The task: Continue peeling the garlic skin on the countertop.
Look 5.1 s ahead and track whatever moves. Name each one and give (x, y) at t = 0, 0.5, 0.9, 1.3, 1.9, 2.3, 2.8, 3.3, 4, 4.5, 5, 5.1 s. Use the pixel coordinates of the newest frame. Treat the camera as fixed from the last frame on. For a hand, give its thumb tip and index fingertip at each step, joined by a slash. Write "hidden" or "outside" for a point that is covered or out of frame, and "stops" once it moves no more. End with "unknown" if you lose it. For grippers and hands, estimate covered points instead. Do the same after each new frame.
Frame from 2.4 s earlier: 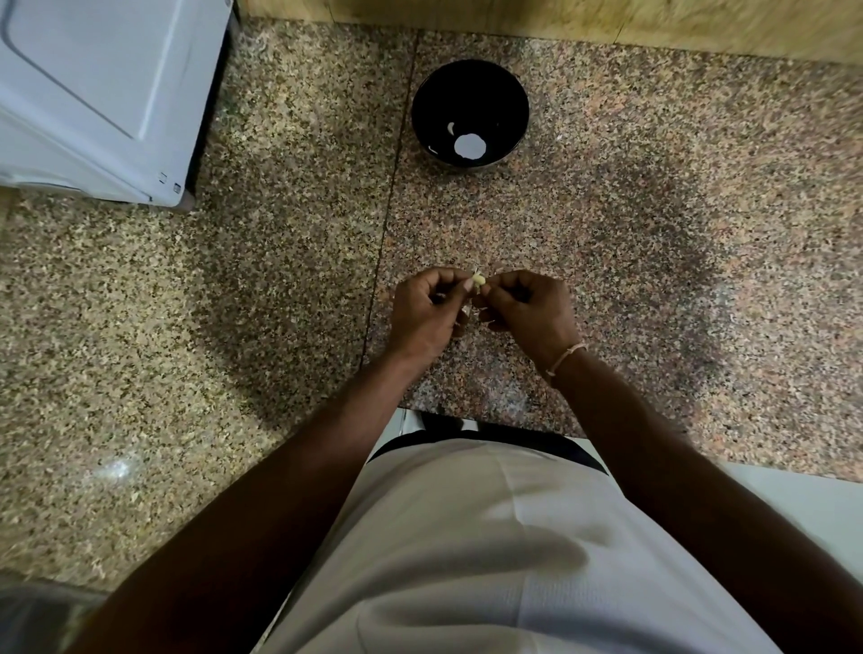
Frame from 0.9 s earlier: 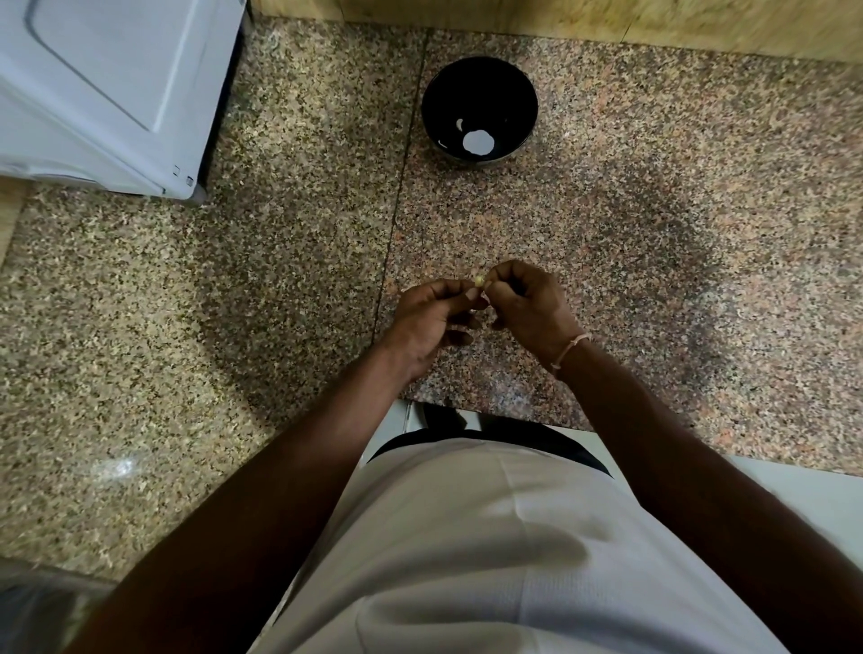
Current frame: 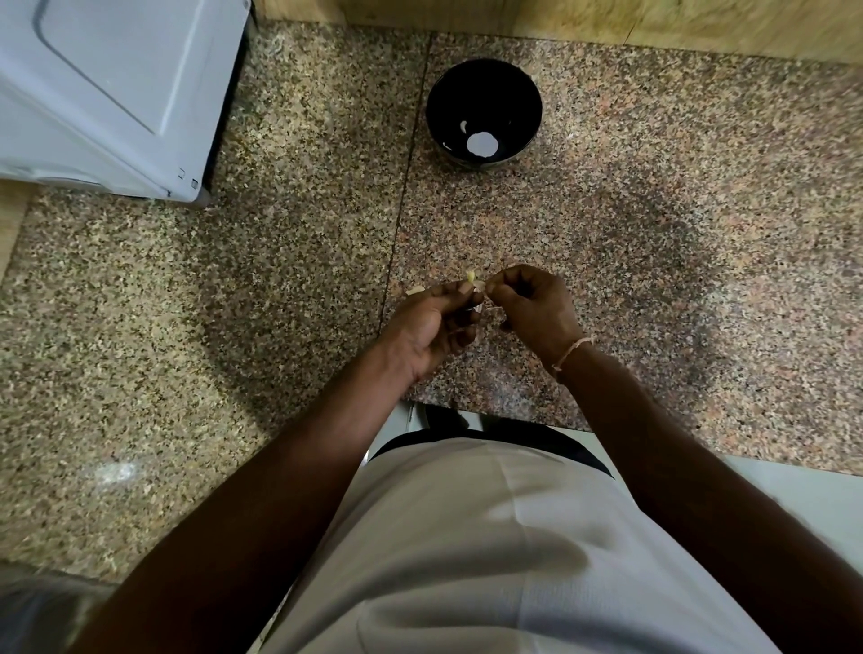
small pale garlic clove: (471, 276) (476, 277) (478, 278) (478, 282) (476, 288) (482, 285) (492, 283) (486, 272) (459, 254) stops
left hand: (470, 293)/(475, 293) (472, 291)/(474, 288) (471, 288)/(473, 285) (470, 293)/(474, 289) (470, 295)/(470, 296) (477, 293)/(475, 294) (467, 296)/(466, 297) (462, 305)/(456, 305) (467, 312)/(462, 309) (472, 314)/(465, 310) (454, 319)/(458, 305) (458, 316)/(458, 306)
right hand: (495, 286)/(491, 287) (485, 278)/(482, 282) (494, 271)/(490, 280) (492, 272)/(489, 279) (484, 288)/(481, 278) (491, 284)/(487, 279) (502, 283)/(498, 276) (497, 273)/(493, 267) (508, 265)/(499, 253) (527, 306)/(522, 306) (497, 310)/(486, 295) (504, 308)/(482, 284)

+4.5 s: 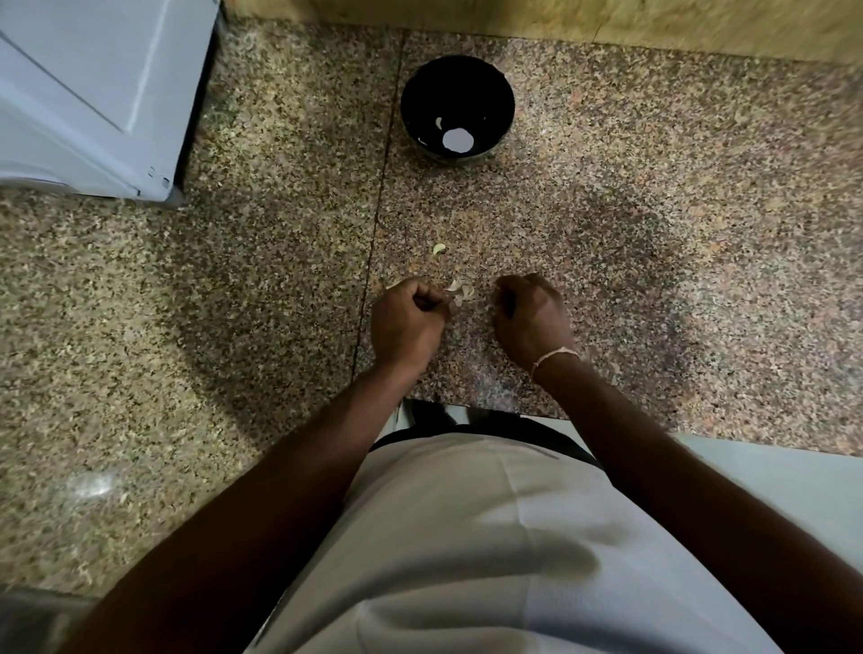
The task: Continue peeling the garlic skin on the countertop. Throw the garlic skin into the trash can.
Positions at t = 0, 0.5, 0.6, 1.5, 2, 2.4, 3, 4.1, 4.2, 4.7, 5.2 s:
papery garlic skin pieces: (458, 290) (458, 290) (455, 295) (437, 310) (508, 295) (526, 293) (533, 298) (428, 524) (413, 613) outside outside
left hand: (452, 307)/(445, 303) (435, 313)/(439, 299) (438, 309)/(438, 299) (430, 313)/(428, 308) (434, 327)/(437, 316) (476, 313)/(477, 308) (480, 294)/(479, 299) (401, 591)/(402, 602) outside outside outside
right hand: (506, 297)/(501, 298) (477, 302)/(466, 288) (484, 300)/(461, 277) (451, 320)/(441, 312) (514, 299)/(510, 287) (526, 302)/(527, 289) (532, 309)/(541, 299) (437, 533)/(421, 532) (424, 610)/(405, 610) outside outside

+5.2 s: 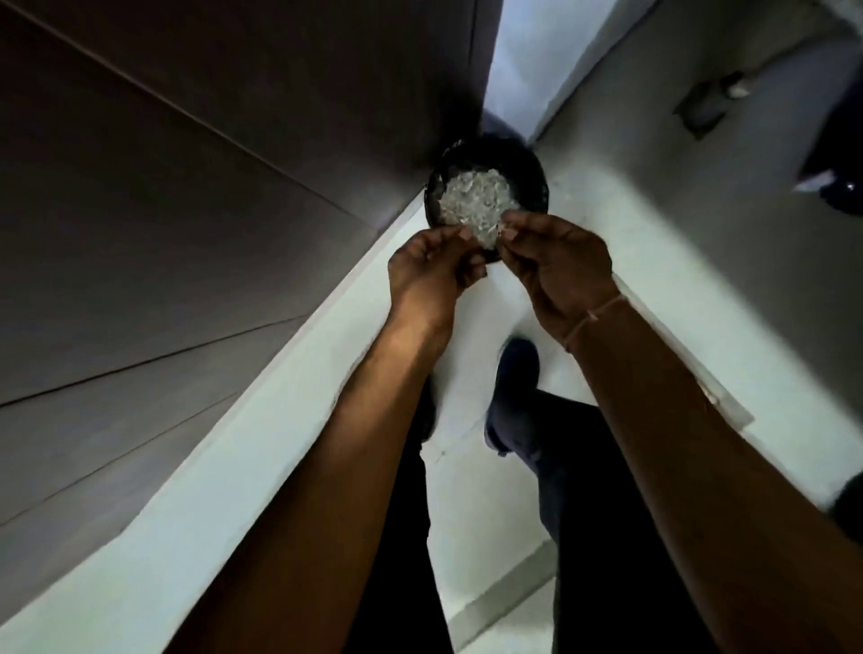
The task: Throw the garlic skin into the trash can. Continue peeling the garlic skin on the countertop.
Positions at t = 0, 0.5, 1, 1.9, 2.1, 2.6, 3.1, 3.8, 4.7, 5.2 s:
papery garlic skin pieces: (504, 231) (488, 202) (496, 202) (486, 199) hidden hidden hidden hidden hidden hidden
left hand: (467, 244)/(467, 244) (454, 211)/(461, 195) (460, 190)/(469, 194) (471, 201)/(484, 189) (476, 210)/(481, 203) (472, 207)/(488, 189) (473, 202)/(481, 195) (456, 182)/(471, 201) unknown
right hand: (503, 244)/(505, 224) (492, 209)/(485, 195) (505, 202)/(497, 187) (510, 200)/(496, 177) (501, 195)/(488, 187) (495, 207)/(483, 190) (495, 195)/(485, 183) (536, 175)/(517, 198) unknown

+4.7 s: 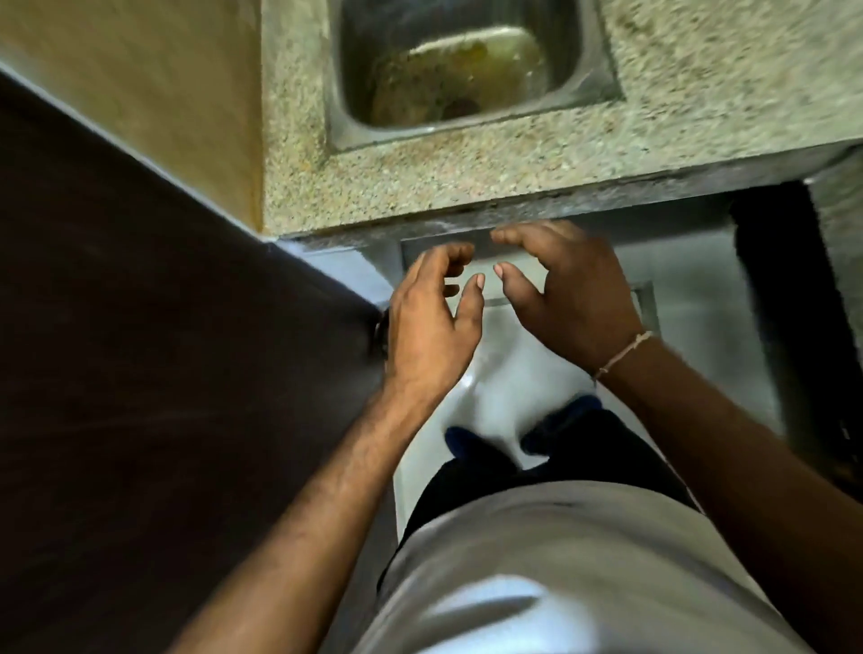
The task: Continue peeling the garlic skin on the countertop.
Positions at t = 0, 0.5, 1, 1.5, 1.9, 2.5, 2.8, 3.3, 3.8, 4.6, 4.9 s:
left hand: (483, 273)/(478, 251) outside outside outside outside outside outside outside outside outside unknown
right hand: (521, 261)/(519, 233) outside outside outside outside outside outside outside outside outside unknown

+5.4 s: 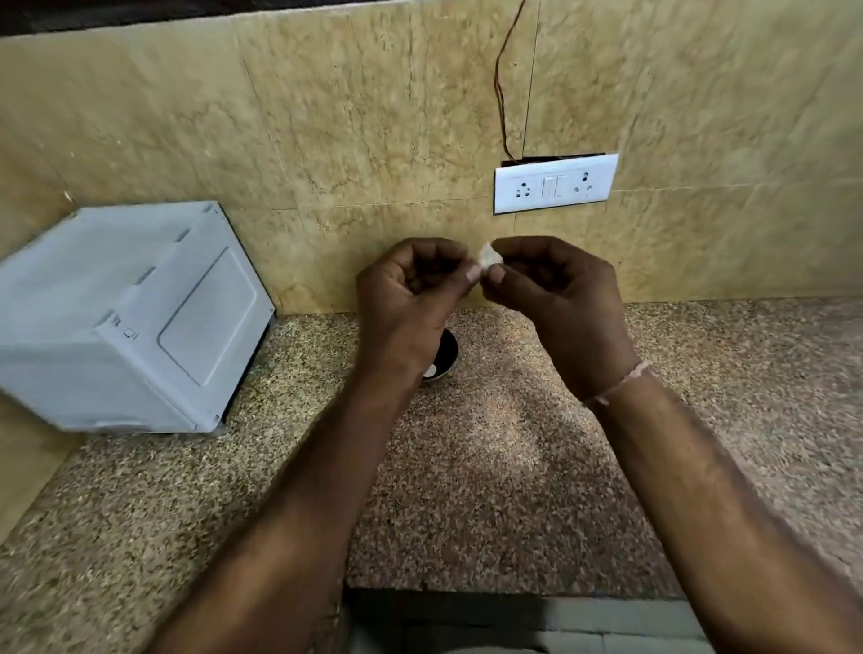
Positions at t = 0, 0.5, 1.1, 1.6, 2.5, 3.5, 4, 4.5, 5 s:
partial white garlic bulb: (488, 258) (506, 266) (554, 261) (543, 275) (408, 481) (393, 492) stops
thin unpeeled garlic clove: hidden hidden hidden (517, 282) (383, 514) (452, 483) hidden hidden hidden
left hand: (474, 270)/(463, 255) (490, 275)/(492, 273) (541, 270)/(537, 266) (509, 288)/(511, 286) (380, 516)/(384, 519) (452, 489)/(456, 490) (442, 491)/(440, 487) (449, 490)/(447, 490) (436, 495)/(437, 494)
right hand: (499, 279)/(501, 254) (505, 291)/(522, 262) (551, 287)/(568, 257) (546, 298)/(555, 274) (412, 490)/(415, 483) (468, 486)/(453, 476) (461, 473)/(457, 470) (484, 485)/(466, 471) (459, 477)/(455, 476)

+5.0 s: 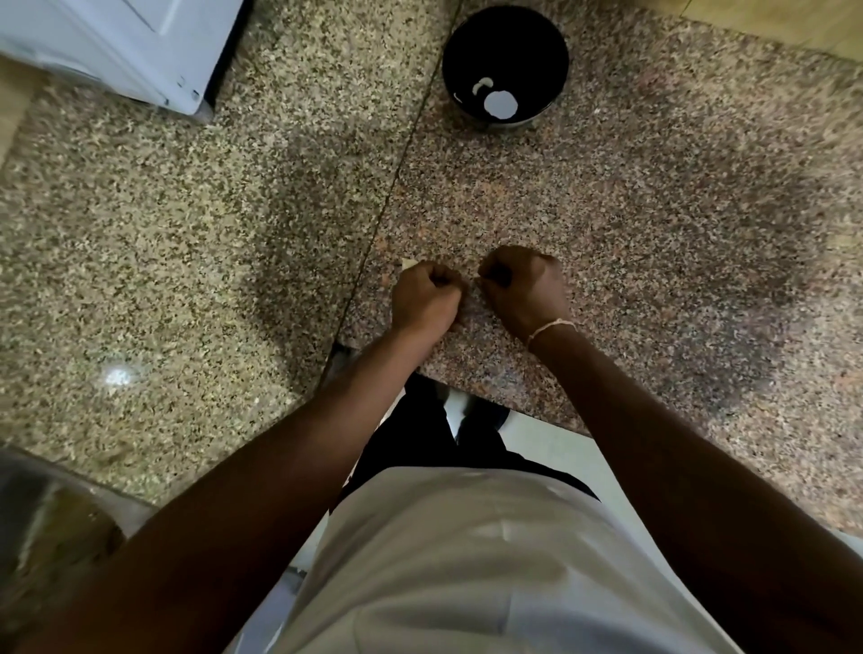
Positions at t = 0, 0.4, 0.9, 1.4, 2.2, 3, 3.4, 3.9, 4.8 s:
thin unpeeled garlic clove: hidden (479, 278) (479, 282) (476, 284) (475, 285) (476, 278) (472, 266) (480, 267) (497, 271)

